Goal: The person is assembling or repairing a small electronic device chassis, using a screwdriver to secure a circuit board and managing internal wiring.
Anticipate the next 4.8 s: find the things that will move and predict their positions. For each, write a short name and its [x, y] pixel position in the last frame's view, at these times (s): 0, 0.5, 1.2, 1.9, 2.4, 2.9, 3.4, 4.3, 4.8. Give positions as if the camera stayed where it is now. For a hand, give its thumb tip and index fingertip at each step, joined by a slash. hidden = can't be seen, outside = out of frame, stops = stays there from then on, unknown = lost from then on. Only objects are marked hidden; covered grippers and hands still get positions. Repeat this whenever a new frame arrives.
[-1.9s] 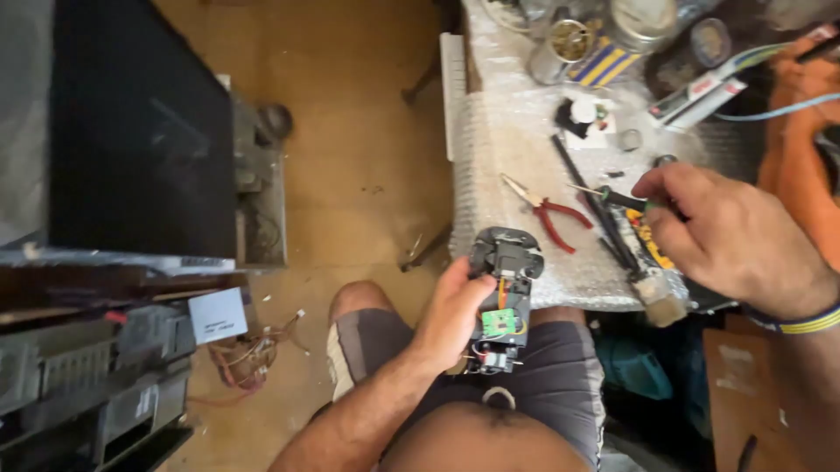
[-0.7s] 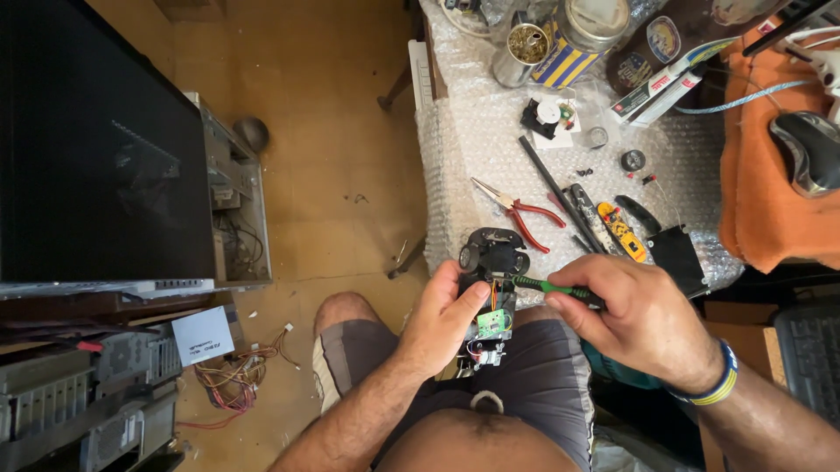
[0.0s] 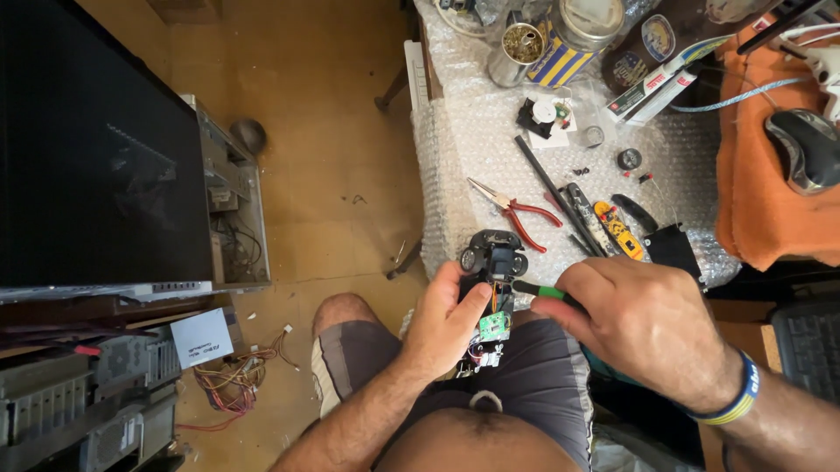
green and black screwdriver: [541, 291] [528, 285] [539, 274] hidden hidden hidden [591, 214] hidden hidden
right hand: [533, 313]/[585, 303] [534, 318]/[570, 309] [524, 301]/[567, 264] [541, 288]/[547, 295] [523, 314]/[552, 273] [529, 298]/[543, 283] [589, 225]/[608, 212] [544, 211]/[512, 176] [556, 210]/[524, 173]

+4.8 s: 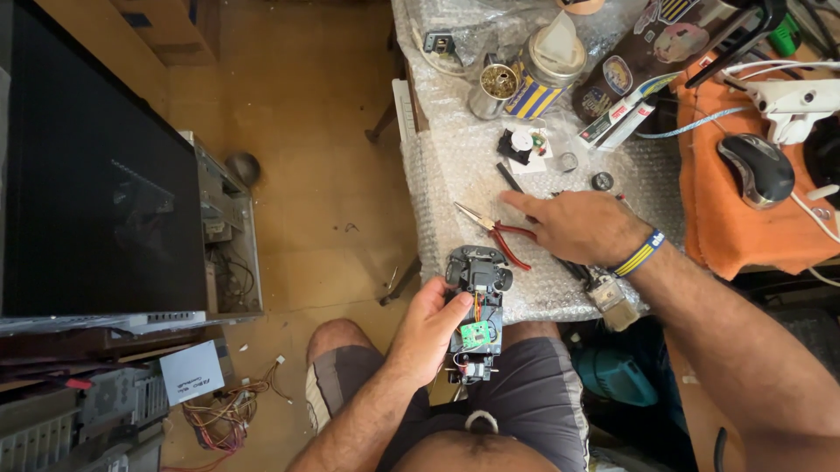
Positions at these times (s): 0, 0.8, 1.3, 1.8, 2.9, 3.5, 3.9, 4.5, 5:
green and black screwdriver: hidden [549, 271] [543, 295] [523, 292] [513, 290] stops
right hand: [536, 228]/[505, 195] [575, 284]/[558, 265] [552, 306]/[541, 290] [550, 309]/[534, 295] [517, 300]/[564, 293] [520, 301]/[556, 294] [514, 302]/[553, 287] [538, 294]/[537, 299] [523, 303]/[536, 289]

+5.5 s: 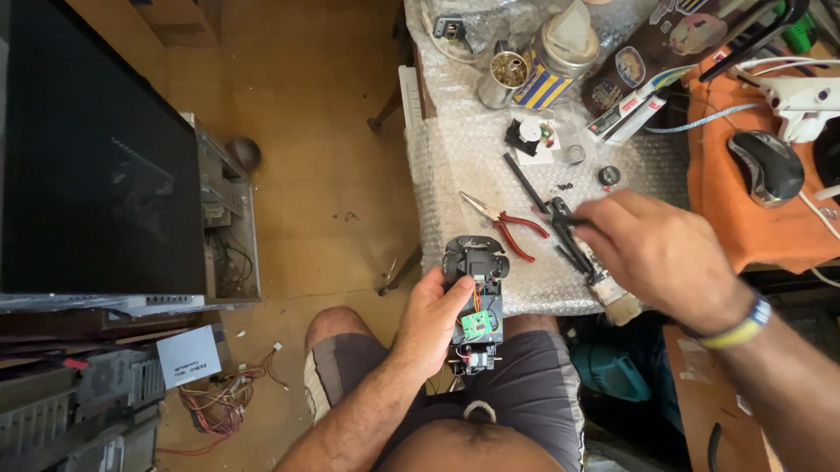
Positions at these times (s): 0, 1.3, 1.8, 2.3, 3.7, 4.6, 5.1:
green and black screwdriver: [575, 222] [546, 211] [533, 250] [530, 254] [519, 270] hidden hidden
small black plastic motor cover: [479, 264] [481, 263] [484, 266] [485, 267] [491, 279] stops
left hand: [471, 278]/[475, 267] [472, 279]/[475, 272] [476, 284]/[471, 261] [477, 283]/[474, 264] [482, 301]/[481, 280] [484, 292]/[481, 270] [483, 291]/[480, 269]
right hand: [577, 234]/[584, 213] [561, 217]/[536, 199] [539, 266]/[530, 244] [533, 267]/[531, 251] [521, 281]/[550, 267] [545, 263]/[528, 266] [538, 258]/[527, 259]

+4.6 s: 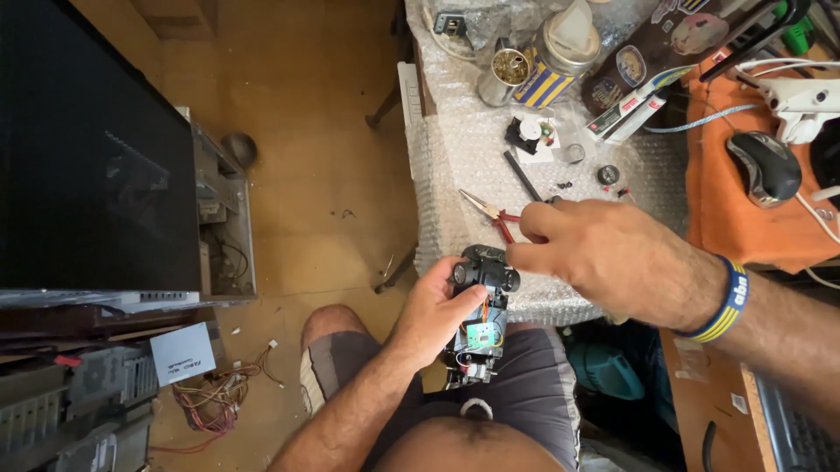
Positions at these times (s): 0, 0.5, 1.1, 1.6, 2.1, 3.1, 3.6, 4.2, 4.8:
toy car chassis with green circuit board: [482, 316] [480, 315] [480, 315] [481, 315] [482, 314] [483, 314] [482, 315] [479, 319] [498, 343]
green and black screwdriver: hidden hidden hidden hidden hidden hidden [551, 214] [549, 250] [609, 260]
small black plastic motor cover: [492, 274] [490, 273] [490, 273] [490, 272] [490, 271] [491, 271] [492, 272] [484, 272] [506, 293]
left hand: [485, 290]/[482, 268] [484, 289]/[481, 267] [484, 287]/[481, 265] [485, 288]/[481, 267] [484, 286]/[481, 267] [488, 291]/[480, 266] [488, 291]/[481, 266] [480, 293]/[473, 267] [493, 311]/[483, 287]
right hand: [549, 261]/[532, 264] [541, 256]/[530, 257] [507, 264]/[539, 254] [533, 249]/[539, 252] [528, 256]/[526, 250] [550, 224]/[515, 190] [557, 226]/[530, 188] [545, 261]/[553, 251] [565, 314]/[561, 280]

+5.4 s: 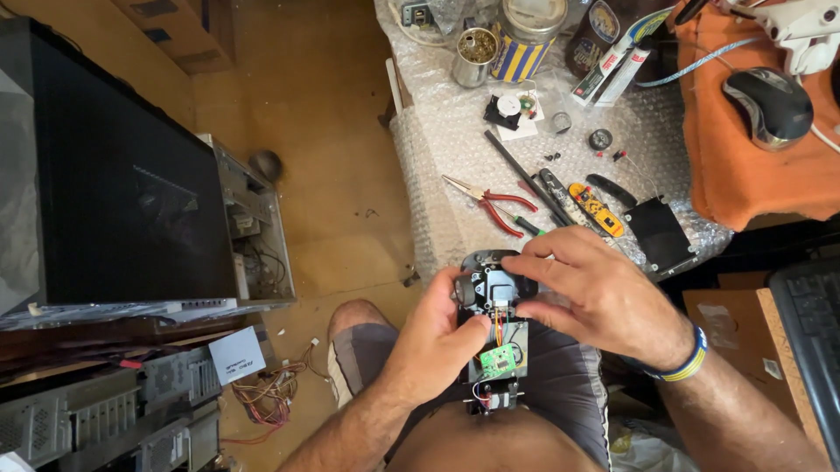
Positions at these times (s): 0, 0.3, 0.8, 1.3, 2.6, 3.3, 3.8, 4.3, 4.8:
toy car chassis with green circuit board: [492, 330] [497, 334] [500, 333] [500, 334] [467, 339] [476, 334] stops
small black plastic motor cover: [500, 287] [506, 290] [510, 289] [509, 288] [516, 256] stops
left hand: [485, 319]/[485, 278] [491, 319]/[487, 278] [491, 318]/[490, 279] [491, 319]/[490, 280] [453, 326]/[453, 285] [464, 322]/[461, 280] stops
right hand: [518, 312]/[505, 264] [517, 318]/[508, 270] [517, 314]/[514, 269] [519, 318]/[514, 268] [516, 280]/[527, 242] [515, 303]/[511, 257] [510, 306]/[511, 262] [510, 311]/[514, 267] [513, 304]/[513, 269]

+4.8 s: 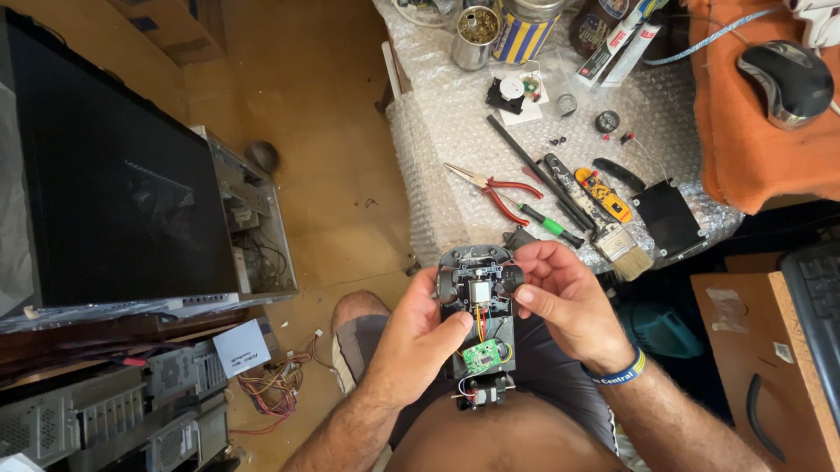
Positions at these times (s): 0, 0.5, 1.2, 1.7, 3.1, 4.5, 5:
toy car chassis with green circuit board: [480, 326] [477, 318] [491, 324] [506, 342] [496, 316] [470, 290] [454, 290]
left hand: [469, 315]/[468, 273] [465, 309]/[458, 270] [481, 317]/[472, 279] [422, 306]/[452, 275] [457, 270]/[467, 248] [445, 273]/[437, 243] [427, 280]/[418, 250]
right hand: [520, 294]/[518, 258] [528, 301]/[512, 278] [533, 319]/[512, 314] [544, 332]/[523, 332] [525, 292]/[506, 299] [508, 211]/[516, 181] [550, 238]/[554, 219]

